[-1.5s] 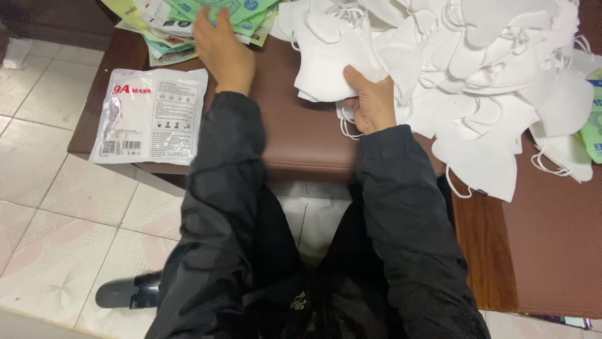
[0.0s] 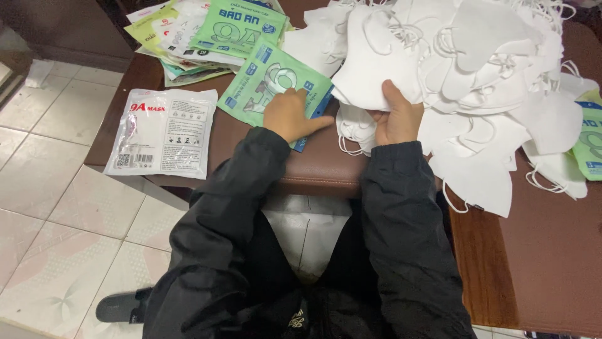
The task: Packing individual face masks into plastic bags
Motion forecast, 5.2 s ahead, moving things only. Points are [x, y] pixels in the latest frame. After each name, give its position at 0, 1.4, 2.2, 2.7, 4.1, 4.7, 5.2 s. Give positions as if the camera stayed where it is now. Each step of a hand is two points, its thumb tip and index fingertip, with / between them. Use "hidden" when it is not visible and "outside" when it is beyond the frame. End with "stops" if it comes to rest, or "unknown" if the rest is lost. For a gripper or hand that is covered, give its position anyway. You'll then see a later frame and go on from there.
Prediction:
green Bao An mask bag: [274, 91] [290, 76] [288, 71] [280, 71] [317, 75] [323, 79] [333, 88]
stack of white face masks: [378, 66] [322, 150] [349, 119] [336, 111] hidden hidden hidden
left hand: [331, 119]/[303, 97] [302, 97]/[308, 87] [294, 92]/[308, 82] [299, 84]/[307, 67] [352, 127]/[362, 109] [313, 110]/[348, 90] [301, 73]/[294, 91]
right hand: [383, 79]/[402, 78] [340, 146]/[323, 113] [365, 118]/[363, 88] [355, 107]/[355, 88] [341, 108]/[343, 87] [355, 84]/[351, 82] [362, 93]/[368, 68]

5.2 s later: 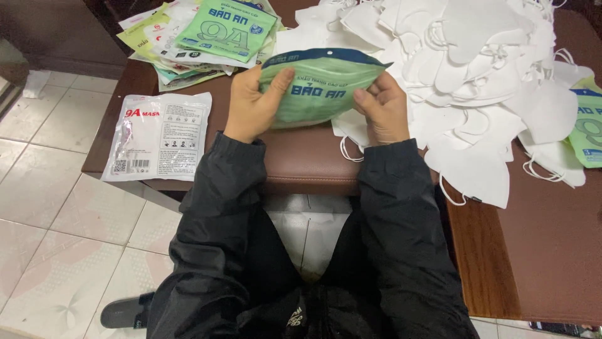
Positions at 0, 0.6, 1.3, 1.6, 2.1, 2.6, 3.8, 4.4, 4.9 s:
green Bao An mask bag: [320, 89] [326, 80] [317, 63] [251, 60] [210, 99] [142, 113] stops
stack of white face masks: hidden hidden hidden hidden hidden hidden [386, 28] [317, 78] [300, 82]
left hand: [290, 75]/[285, 93] [299, 82]/[300, 78] [304, 81]/[300, 76] [305, 89]/[302, 84] [303, 94]/[304, 92] [308, 93]/[309, 98] [296, 81]/[300, 81] [288, 75]/[293, 56] [274, 82]/[286, 70]
right hand: [354, 92]/[359, 67] [370, 76]/[367, 61] [365, 79]/[372, 73] [310, 72]/[312, 67] [256, 107]/[268, 89] [366, 94]/[380, 66] [424, 35]/[424, 25] [368, 64]/[366, 55] [370, 83]/[375, 74]

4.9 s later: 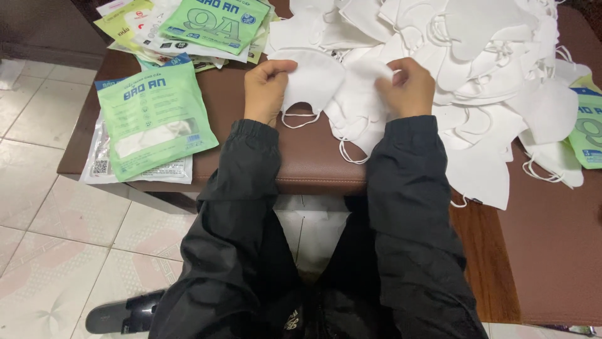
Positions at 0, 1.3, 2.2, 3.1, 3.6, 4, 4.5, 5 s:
stack of white face masks: [310, 79] [304, 77] [308, 77] [307, 77] [320, 92] [307, 86] [306, 84] [325, 93]
left hand: [282, 78]/[296, 66] [280, 68]/[290, 60] [278, 65]/[278, 45] [285, 58]/[289, 61] [302, 70]/[305, 72] [285, 63]/[290, 59] [281, 71]/[291, 58] [302, 60]/[308, 69]
right hand: [382, 81]/[387, 72] [379, 72]/[375, 69] [367, 97]/[383, 72] [387, 55]/[395, 52] [358, 60]/[357, 61] [370, 87]/[393, 57] [403, 52]/[408, 55] [350, 62]/[356, 62]

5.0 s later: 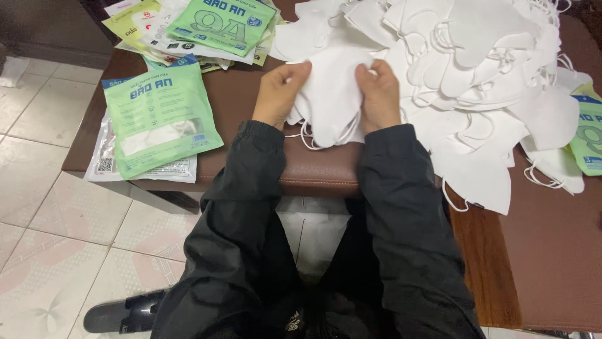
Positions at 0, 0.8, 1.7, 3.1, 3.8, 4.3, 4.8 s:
stack of white face masks: [331, 96] [309, 87] [313, 89] [312, 90] [307, 88] [314, 91] [300, 84]
left hand: [309, 64]/[314, 73] [283, 72]/[294, 65] [300, 70]/[296, 64] [294, 67]/[288, 60] [279, 72]/[291, 61] [300, 68]/[302, 66] [272, 66]/[280, 52]
right hand: [356, 67]/[362, 66] [360, 108]/[374, 84] [367, 74]/[373, 62] [341, 84]/[340, 75] [373, 74]/[370, 69] [315, 90]/[313, 82] [355, 107]/[349, 86]

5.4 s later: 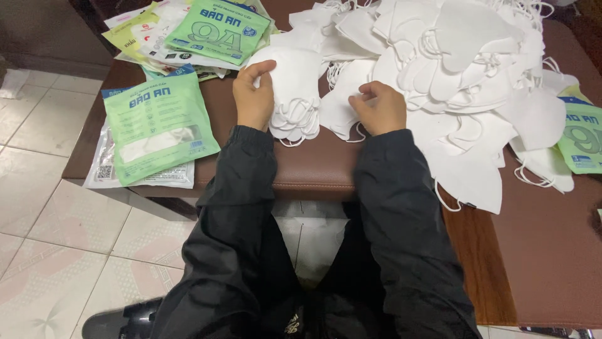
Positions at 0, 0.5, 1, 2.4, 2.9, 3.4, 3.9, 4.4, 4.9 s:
stack of white face masks: [293, 89] [292, 90] [315, 103] [310, 103] [314, 116] [324, 102] [333, 94] [331, 98] [331, 101]
left hand: [264, 75]/[274, 64] [263, 75]/[274, 63] [302, 77]/[301, 79] [301, 74]/[302, 73] [300, 90]/[299, 76] [323, 138]/[318, 81] [338, 134]/[319, 78] [332, 126]/[318, 83] [337, 124]/[330, 87]
right hand: [353, 98]/[360, 93] [360, 95]/[370, 78] [332, 86]/[350, 71] [344, 78]/[345, 67] [318, 111]/[324, 83] [327, 122]/[333, 96] [331, 122]/[347, 78] [324, 124]/[338, 85] [324, 119]/[331, 98]

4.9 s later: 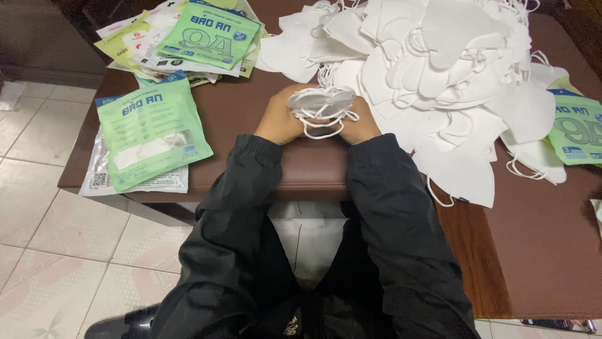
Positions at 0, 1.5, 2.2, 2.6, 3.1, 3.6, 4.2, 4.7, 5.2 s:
stack of white face masks: [321, 102] [299, 84] [297, 83] [297, 83] [298, 84] [303, 90] [303, 91] [301, 90] [301, 86]
left hand: [327, 124]/[319, 88] [286, 72]/[289, 67] [285, 71]/[288, 66] [285, 70]/[288, 65] [286, 72]/[291, 66] [291, 75]/[293, 67] [292, 77]/[292, 70] [290, 76]/[292, 69] [284, 75]/[291, 68]
right hand: [314, 120]/[321, 99] [325, 108]/[327, 89] [316, 110]/[317, 95] [318, 104]/[318, 91] [332, 88]/[326, 85] [343, 80]/[334, 79] [345, 81]/[338, 78] [336, 92]/[335, 79] [332, 96]/[331, 80]

